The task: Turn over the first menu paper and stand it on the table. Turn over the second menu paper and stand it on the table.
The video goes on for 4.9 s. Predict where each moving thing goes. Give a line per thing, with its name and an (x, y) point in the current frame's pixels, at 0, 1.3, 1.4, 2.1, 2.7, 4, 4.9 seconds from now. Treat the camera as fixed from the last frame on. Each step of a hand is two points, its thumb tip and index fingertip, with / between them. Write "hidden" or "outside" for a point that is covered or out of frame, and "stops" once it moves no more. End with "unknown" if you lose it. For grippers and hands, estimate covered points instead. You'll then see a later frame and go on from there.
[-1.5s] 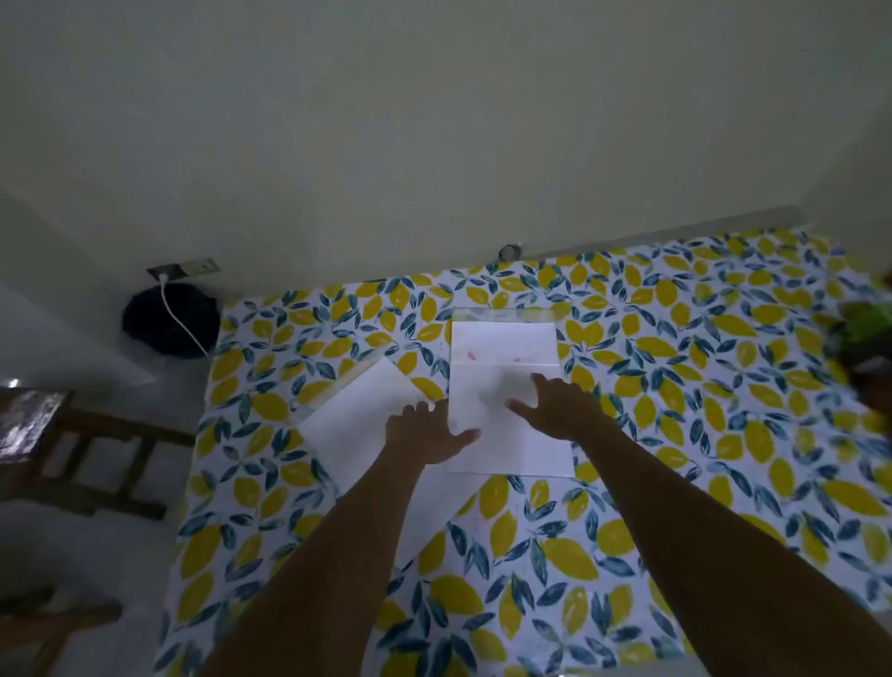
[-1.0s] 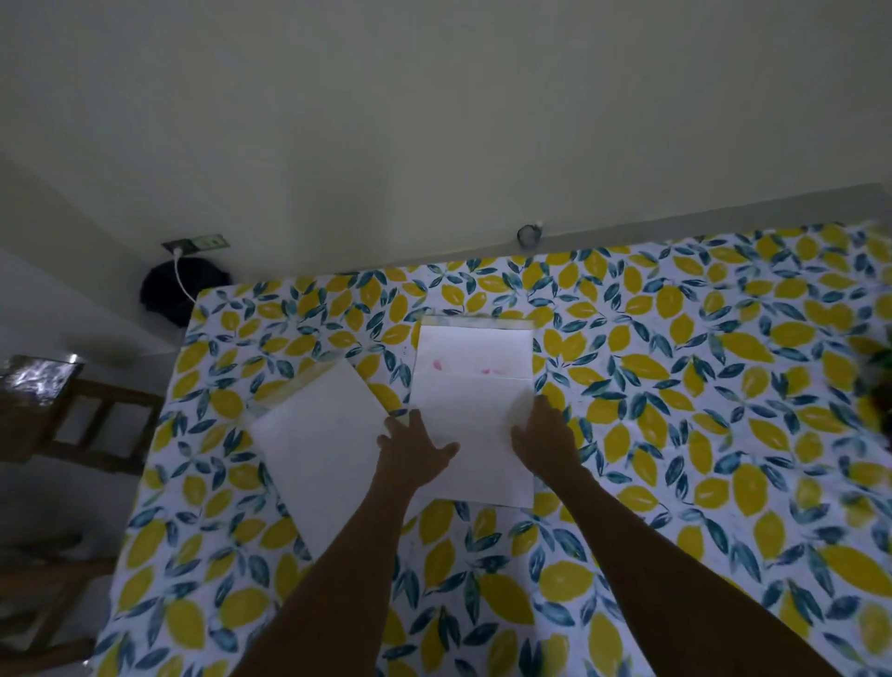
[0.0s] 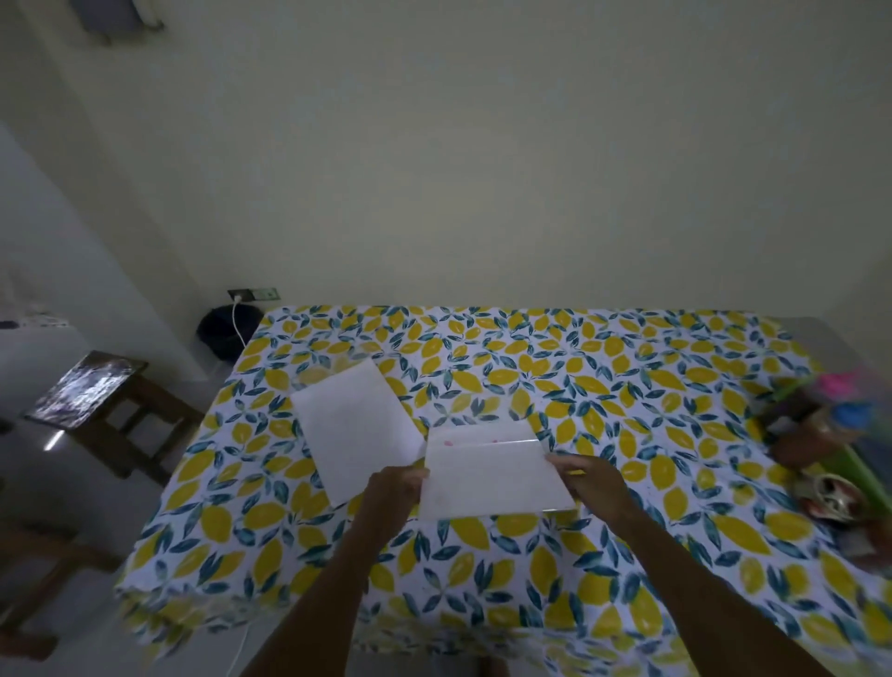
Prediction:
Chinese food menu stand: (492, 470) (477, 352) stops
Thai food menu stand: (355, 426) (355, 426) (355, 426) (351, 428) (354, 455) (344, 364) (342, 363)
left hand: (423, 483)/(420, 493) (433, 363)/(417, 352) (427, 373)/(407, 365) (332, 446)/(317, 439) (286, 457)/(293, 444) (286, 351)/(288, 362) (288, 349)/(294, 353)
right hand: (554, 474)/(548, 462) (527, 365)/(534, 364) (520, 381)/(532, 382) (367, 432)/(393, 418) (403, 461)/(393, 445) (395, 357)/(394, 363) (399, 362)/(404, 360)

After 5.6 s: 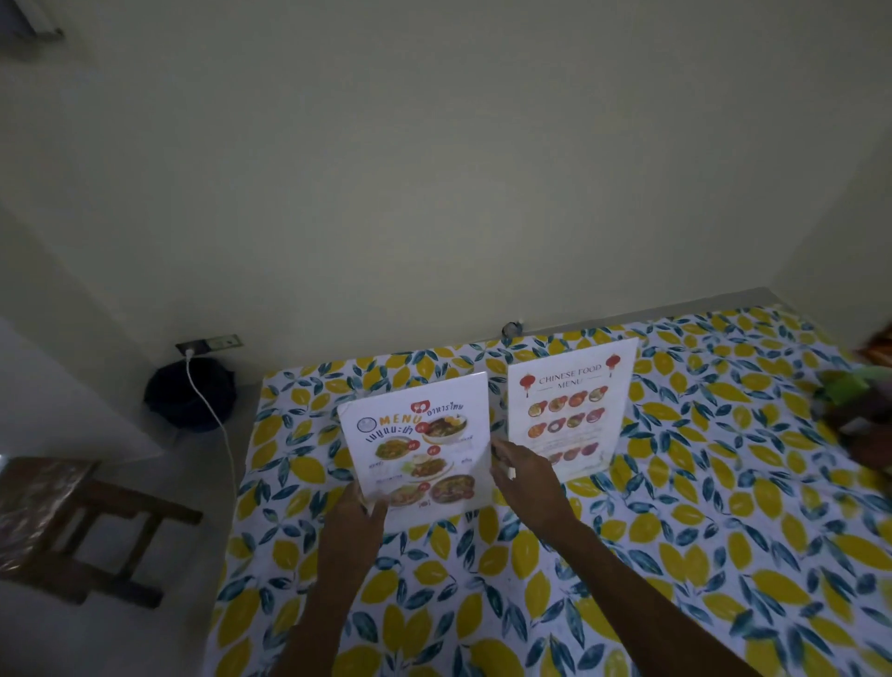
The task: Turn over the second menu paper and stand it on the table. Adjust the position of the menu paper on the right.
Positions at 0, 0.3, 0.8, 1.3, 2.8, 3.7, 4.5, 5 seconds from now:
Chinese food menu stand: (567, 412) (567, 412) (567, 412) (580, 403) (825, 265) (791, 276) (809, 271) (806, 278)
left hand: (387, 494)/(369, 485) (430, 507)/(385, 508) (541, 461)/(507, 452) (536, 442)/(527, 448) (798, 289)/(787, 291) (772, 298)/(761, 301) (790, 305)/(751, 300) (805, 338)/(752, 325)
right hand: (493, 463)/(495, 435) (553, 475)/(548, 449) (639, 447)/(637, 435) (631, 428)/(643, 432) (868, 287)/(873, 287) (833, 294)/(830, 296) (861, 290)/(857, 286) (845, 334)/(833, 317)

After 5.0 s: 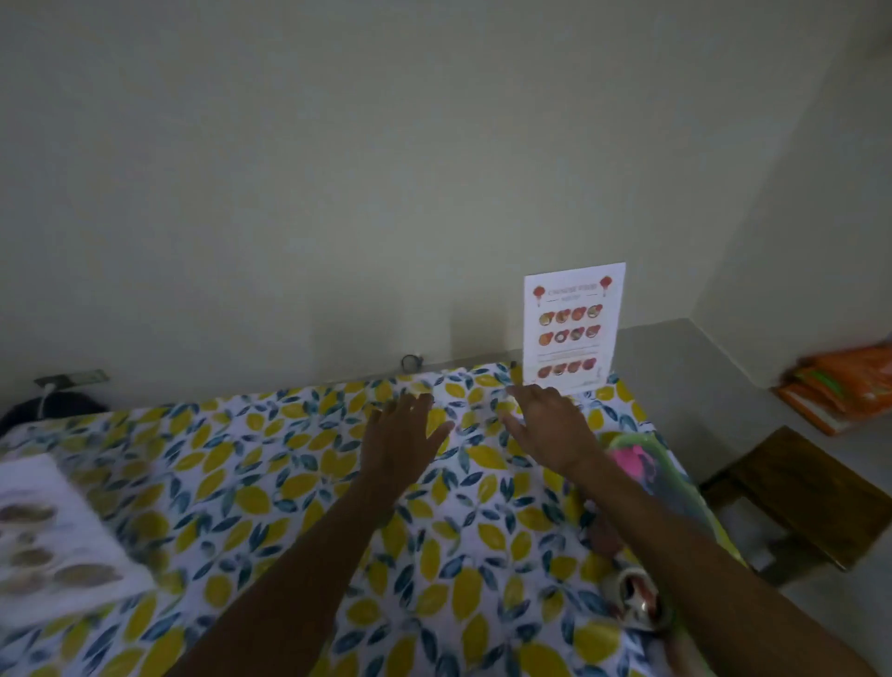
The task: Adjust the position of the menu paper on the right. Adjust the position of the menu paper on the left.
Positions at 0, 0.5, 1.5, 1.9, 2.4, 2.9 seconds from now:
Thai food menu stand: (42, 544) (42, 544) (50, 538) (12, 473) (16, 407) (22, 404)
left hand: (450, 418)/(427, 397) (102, 624)/(82, 579) outside outside outside outside
right hand: (504, 413)/(513, 389) (200, 591)/(232, 535) (77, 567)/(100, 552) (40, 496)/(58, 500) (32, 424)/(59, 420) (33, 425)/(53, 430)

